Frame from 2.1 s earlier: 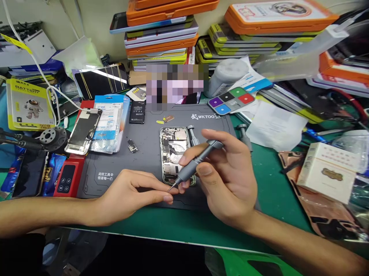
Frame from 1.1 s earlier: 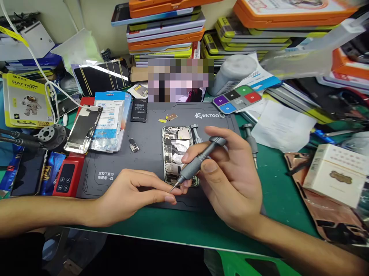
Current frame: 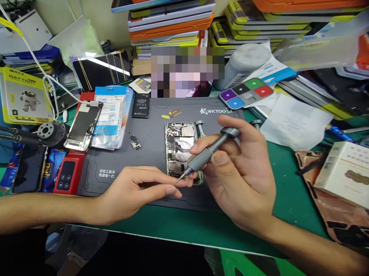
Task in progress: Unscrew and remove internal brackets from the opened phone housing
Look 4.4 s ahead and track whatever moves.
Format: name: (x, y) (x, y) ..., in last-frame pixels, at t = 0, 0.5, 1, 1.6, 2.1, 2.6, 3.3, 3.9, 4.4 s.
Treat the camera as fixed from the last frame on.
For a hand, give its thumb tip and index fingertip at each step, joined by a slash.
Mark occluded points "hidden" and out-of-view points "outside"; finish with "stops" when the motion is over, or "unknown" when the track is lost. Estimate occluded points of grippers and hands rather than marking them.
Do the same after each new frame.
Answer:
gray precision screwdriver: (205, 156) (199, 156) (200, 158) (198, 159) (204, 154) (188, 168) (179, 172) (178, 170) (179, 166)
left hand: (178, 190)/(187, 189) (180, 193)/(188, 186) (180, 195)/(186, 192) (181, 199)/(187, 194) (182, 219)/(183, 221) (181, 220)/(181, 222) stops
right hand: (216, 151)/(220, 122) (211, 150)/(212, 122) (211, 151)/(210, 123) (209, 152)/(208, 124) (198, 161)/(221, 131) (184, 172)/(190, 154) (199, 188)/(178, 164) (191, 170)/(179, 158) (186, 169)/(175, 153)

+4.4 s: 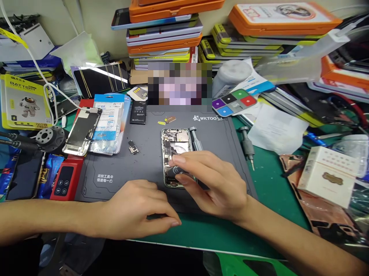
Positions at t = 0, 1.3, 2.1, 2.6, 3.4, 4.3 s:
gray precision screwdriver: (176, 170) (183, 166) (203, 164) (213, 118) (204, 142) (204, 142)
gray precision screwdriver: (247, 146) (247, 146) (247, 146) (253, 149) (261, 156) (255, 116)
small black and silver phone component: (133, 146) (133, 146) (133, 146) (133, 146) (129, 155) (150, 155)
left hand: (179, 222)/(178, 225) (179, 224)/(178, 225) (175, 222)/(175, 223) (170, 216)/(149, 221) (128, 152)/(134, 140) (150, 151)/(146, 150)
right hand: (182, 173)/(171, 157) (183, 172)/(179, 154) (193, 164)/(196, 141) (211, 120)/(204, 112) (235, 131)/(240, 134) (225, 113)/(220, 104)

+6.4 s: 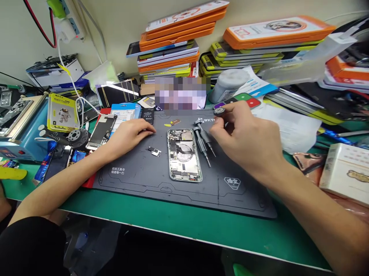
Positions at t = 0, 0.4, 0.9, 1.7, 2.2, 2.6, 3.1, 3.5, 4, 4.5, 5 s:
gray precision screwdriver: (223, 116) (221, 119) (217, 121) (215, 122) (214, 123) (212, 121) (213, 118) (211, 118) (211, 120) (207, 120) (206, 120)
small black and silver phone component: (154, 151) (154, 151) (154, 151) (155, 142) (155, 149) (153, 150) (148, 154) (154, 158) (193, 173) (185, 169) (188, 170)
left hand: (152, 132)/(156, 133) (156, 134)/(157, 134) (157, 156)/(155, 150) (159, 145)/(151, 140) (159, 154)/(156, 148) (155, 155)/(153, 147) (153, 161)/(151, 155) (158, 164)/(155, 158) (200, 183)/(196, 174) (190, 175)/(189, 170) (186, 169)/(187, 169)
right hand: (216, 121)/(218, 112) (215, 123)/(216, 114) (214, 124)/(215, 116) (212, 126)/(213, 118) (212, 125)/(212, 118) (211, 123)/(210, 116) (213, 121)/(212, 114) (211, 121)/(211, 115) (208, 120)/(207, 116) stops

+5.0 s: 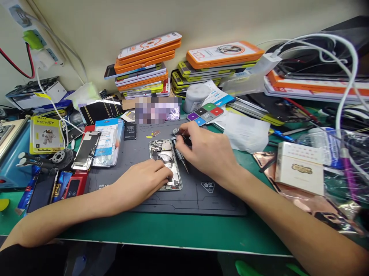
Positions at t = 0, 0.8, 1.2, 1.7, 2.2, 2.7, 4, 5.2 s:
gray precision screwdriver: (180, 134) (181, 133) (181, 134) (181, 135) (182, 134) (171, 144) (166, 169) (165, 178)
left hand: (168, 181)/(169, 180) (174, 188)/(166, 180) (172, 186)/(168, 182) (171, 189)/(169, 187) (165, 192)/(171, 190) (172, 206)/(173, 193) (185, 216)/(170, 195) (177, 207)/(164, 207)
right hand: (180, 136)/(181, 132) (181, 135)/(181, 130) (181, 136)/(182, 131) (181, 137)/(181, 132) (181, 137)/(182, 132) (172, 146)/(169, 141) (158, 160)/(155, 147) (156, 168)/(152, 157)

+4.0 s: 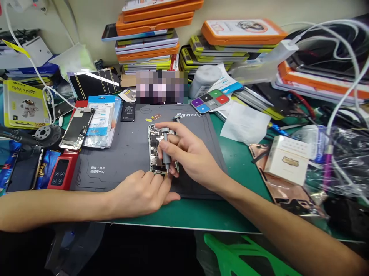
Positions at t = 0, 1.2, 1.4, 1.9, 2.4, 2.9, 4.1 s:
gray precision screwdriver: (166, 152) (164, 161) stops
left hand: (178, 198)/(165, 179) (171, 190)/(157, 190) stops
right hand: (159, 142)/(155, 128) (156, 151)/(152, 138) stops

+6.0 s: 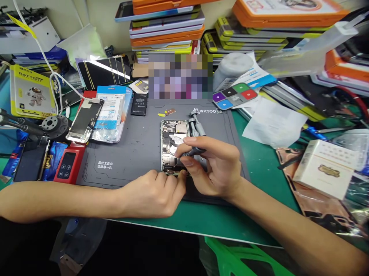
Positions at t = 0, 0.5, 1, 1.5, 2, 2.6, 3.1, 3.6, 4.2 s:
gray precision screwdriver: (189, 153) (189, 152) (201, 146) (188, 164) (189, 162) (188, 162) (187, 162) (208, 145) (188, 154)
left hand: (179, 189)/(177, 177) (179, 188)/(177, 177) (189, 197)/(183, 171) (188, 197)/(170, 189) (184, 193)/(169, 189) (184, 194)/(169, 190) (184, 193)/(170, 190) (186, 195)/(183, 171) (182, 193)/(180, 174)
right hand: (182, 159)/(180, 143) (181, 159)/(180, 141) (195, 143)/(204, 119) (177, 156)/(182, 140) (179, 156)/(182, 137) (178, 156)/(181, 139) (177, 156)/(178, 139) (189, 150)/(198, 132) (177, 158)/(174, 145)

